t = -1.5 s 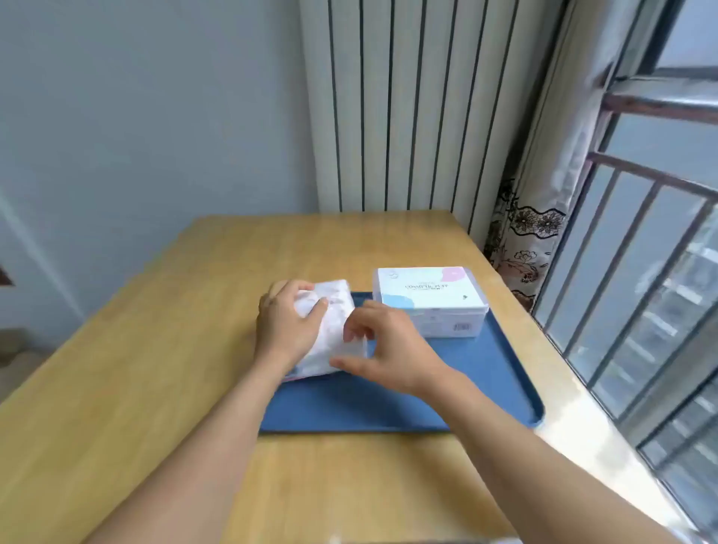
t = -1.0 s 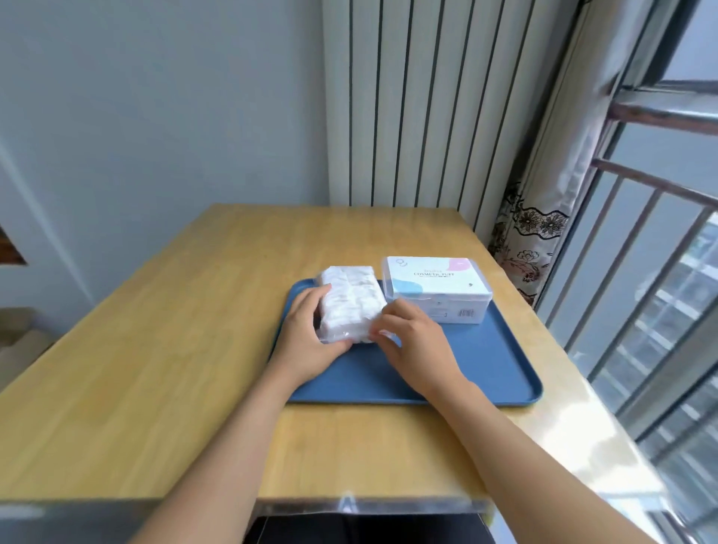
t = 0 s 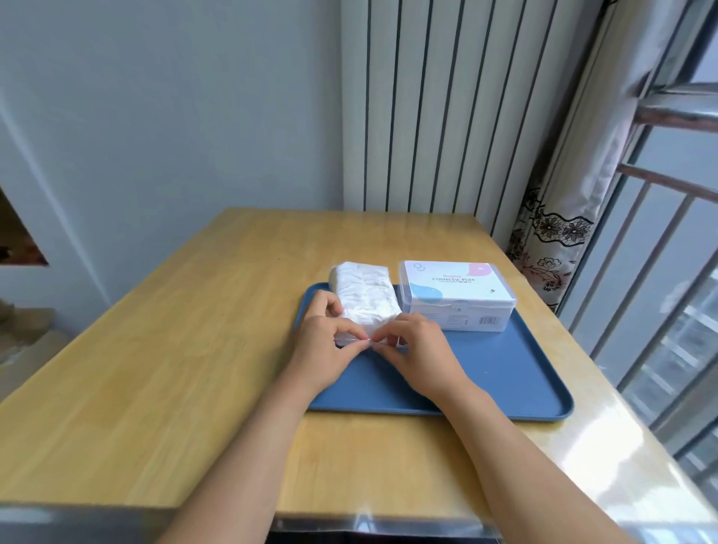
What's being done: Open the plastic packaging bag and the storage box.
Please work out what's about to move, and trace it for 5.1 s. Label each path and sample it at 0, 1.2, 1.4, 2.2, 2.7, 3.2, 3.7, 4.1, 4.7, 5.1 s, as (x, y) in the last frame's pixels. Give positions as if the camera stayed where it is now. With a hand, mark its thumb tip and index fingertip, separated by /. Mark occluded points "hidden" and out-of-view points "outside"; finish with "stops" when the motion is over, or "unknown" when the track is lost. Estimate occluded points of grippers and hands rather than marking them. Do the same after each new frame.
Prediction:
translucent storage box with hinged lid: (457, 296) (457, 296) (457, 296) (457, 296) (457, 296) (451, 304) (452, 308) (468, 320) (473, 324) (473, 324)
left hand: (369, 341)/(366, 337) (369, 325)/(365, 328) (366, 322)/(363, 327) (328, 295)/(329, 299) (351, 334)/(358, 302) (355, 334)/(359, 302) (359, 336)/(360, 296) (345, 337)/(353, 294) (355, 329)/(349, 299) (337, 302)/(340, 290)
right hand: (372, 344)/(372, 342) (377, 327)/(371, 343) (380, 335)/(374, 344) (375, 342)/(388, 346) (421, 313)/(425, 265) (465, 315)/(453, 285) (473, 318)/(483, 307) (497, 224)/(506, 203) (431, 327)/(455, 350) (369, 332)/(368, 307)

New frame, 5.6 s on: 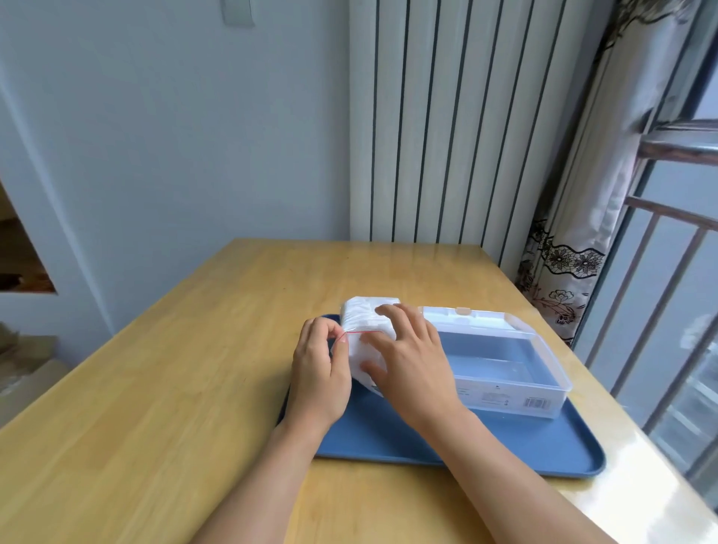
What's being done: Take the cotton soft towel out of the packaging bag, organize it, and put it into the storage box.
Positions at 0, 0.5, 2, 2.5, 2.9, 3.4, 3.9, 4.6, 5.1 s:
stack of white cotton towels: hidden (397, 324) (518, 350) stops
stack of white cotton towels: hidden hidden hidden hidden hidden hidden hidden (384, 356) (414, 321)
left hand: (337, 338)/(343, 341) (336, 348)/(337, 335) (468, 392)/(429, 385) (472, 394)/(434, 388) (322, 362)/(351, 312) (352, 337)/(360, 332) (354, 323)/(355, 332) (363, 344)/(363, 336) (373, 343)/(373, 304)
right hand: (369, 371)/(369, 348) (389, 334)/(403, 325) (499, 335)/(523, 341) (485, 321)/(524, 305) (381, 388)/(377, 395) (409, 383)/(399, 351) (406, 391)/(397, 352) (407, 372)/(394, 358) (408, 327)/(420, 289)

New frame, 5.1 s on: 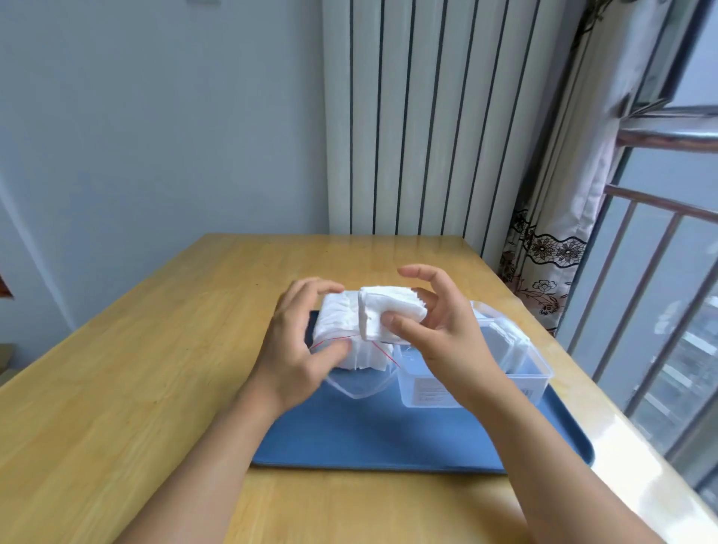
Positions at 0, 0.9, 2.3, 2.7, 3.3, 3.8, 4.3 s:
clear plastic zip bag of cotton towels: (349, 339) (331, 327) stops
stack of white cotton towels: (392, 313) (408, 322) (395, 300) (399, 307) (403, 305) (408, 309) (413, 306)
left hand: (347, 339)/(347, 297) (451, 317)/(416, 275) (420, 311)/(404, 273) (387, 286)/(409, 278) (380, 281)/(405, 277) (381, 281)/(415, 280) (376, 280)/(414, 286)
right hand: (385, 320)/(397, 278) (456, 262)/(427, 241) (404, 304)/(412, 292) (404, 308)/(418, 308) (412, 302)/(426, 299) (416, 291)/(418, 288) (448, 276)/(447, 277)

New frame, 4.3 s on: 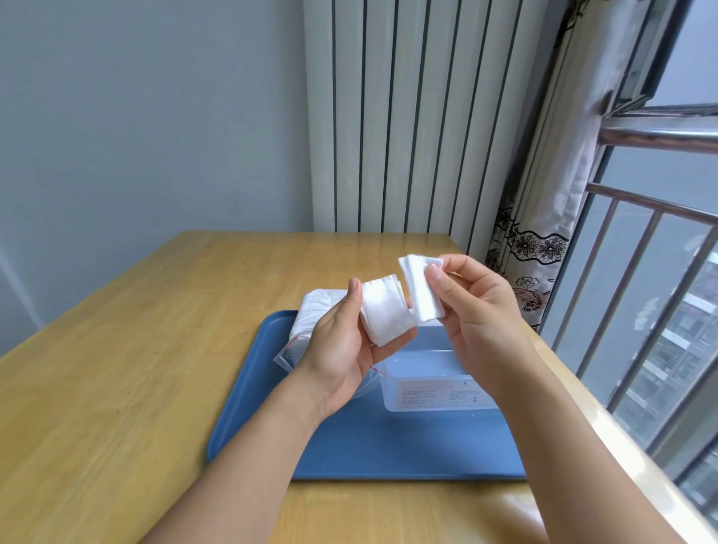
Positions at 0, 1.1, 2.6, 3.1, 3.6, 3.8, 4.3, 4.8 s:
stack of white cotton towels: (395, 305) (396, 305) (396, 308) (397, 309) (396, 314) (394, 314) (394, 332) (401, 318)
left hand: (356, 278)/(396, 284) (378, 298)/(409, 291) (366, 293)/(401, 290) (373, 301)/(406, 287) (373, 295)/(404, 297) (372, 287)/(406, 296) (388, 292)/(409, 305) (379, 292)/(403, 297)
right hand: (430, 272)/(429, 274) (406, 290)/(407, 281) (398, 297)/(401, 282) (400, 293)/(401, 290) (393, 306)/(399, 299) (394, 300)/(399, 297) (388, 314)/(389, 309) (403, 301)/(410, 283)

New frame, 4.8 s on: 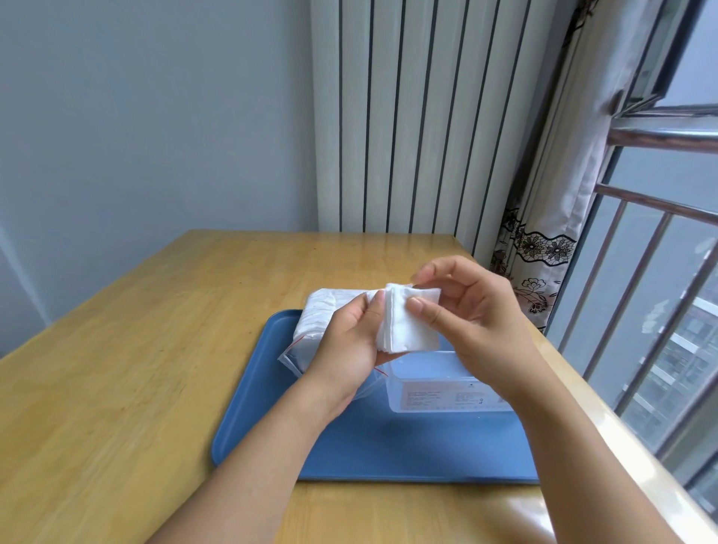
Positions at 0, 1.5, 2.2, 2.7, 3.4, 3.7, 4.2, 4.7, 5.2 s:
clear plastic zip bag of cotton towels: (312, 328) (312, 328) (312, 328) (312, 328) (331, 333) (330, 327) (329, 330) (327, 331) (294, 333)
translucent storage box with hinged lid: (449, 372) (449, 372) (452, 364) (448, 363) (464, 363) stops
stack of white cotton towels: (407, 319) (469, 299) (466, 349) (472, 346) (481, 341) stops
stack of white cotton towels: hidden hidden hidden hidden hidden hidden (335, 348) (339, 343) (370, 305)
left hand: (385, 292)/(408, 297) (425, 327)/(413, 292) (449, 383)/(418, 378) (441, 389)/(412, 390) (306, 347)/(315, 309) (299, 333)/(322, 299) (306, 332)/(324, 303) (302, 332)/(315, 310) (312, 297)/(325, 261)
right hand: (410, 301)/(416, 283) (471, 284)/(484, 292) (465, 321)/(475, 309) (446, 338)/(468, 354) (346, 373)/(345, 361) (341, 360)/(351, 325) (334, 357)/(332, 328) (334, 361)/(328, 341) (372, 311)/(376, 285)

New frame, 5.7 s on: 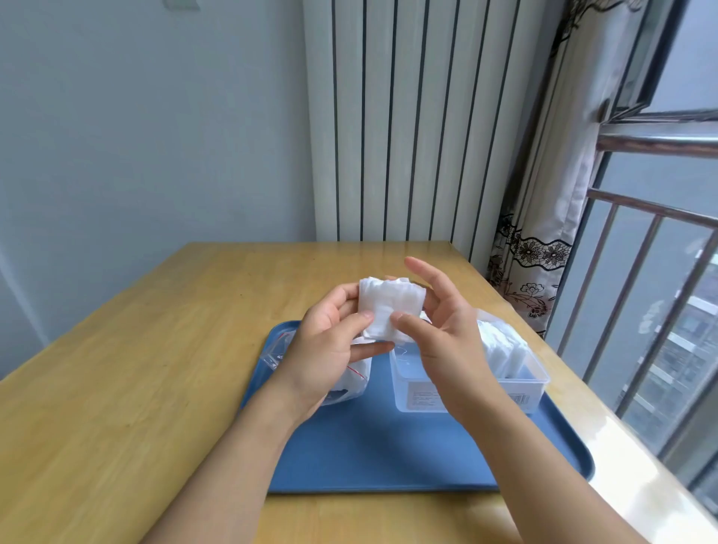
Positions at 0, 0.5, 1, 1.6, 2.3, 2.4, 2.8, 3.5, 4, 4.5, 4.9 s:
stack of white cotton towels: (389, 308) (380, 318) (386, 320) (387, 314) (387, 317) (387, 317) (388, 318) (392, 325) (391, 327) (389, 319) (394, 324)
left hand: (363, 315)/(380, 294) (382, 317)/(374, 273) (364, 295)/(402, 299) (364, 300)/(389, 291) (366, 301)/(392, 296) (367, 303)/(393, 296) (367, 302)/(392, 297) (373, 306)/(395, 298) (372, 308)/(395, 301) (363, 305)/(387, 303) (375, 305)/(399, 303)
right hand: (397, 319)/(403, 264) (395, 333)/(386, 259) (385, 305)/(384, 280) (412, 287)/(413, 286) (401, 298)/(404, 294) (402, 299)/(405, 295) (400, 302)/(404, 284) (391, 315)/(394, 293) (394, 307)/(404, 308) (413, 293)/(426, 290) (401, 304)/(415, 290)

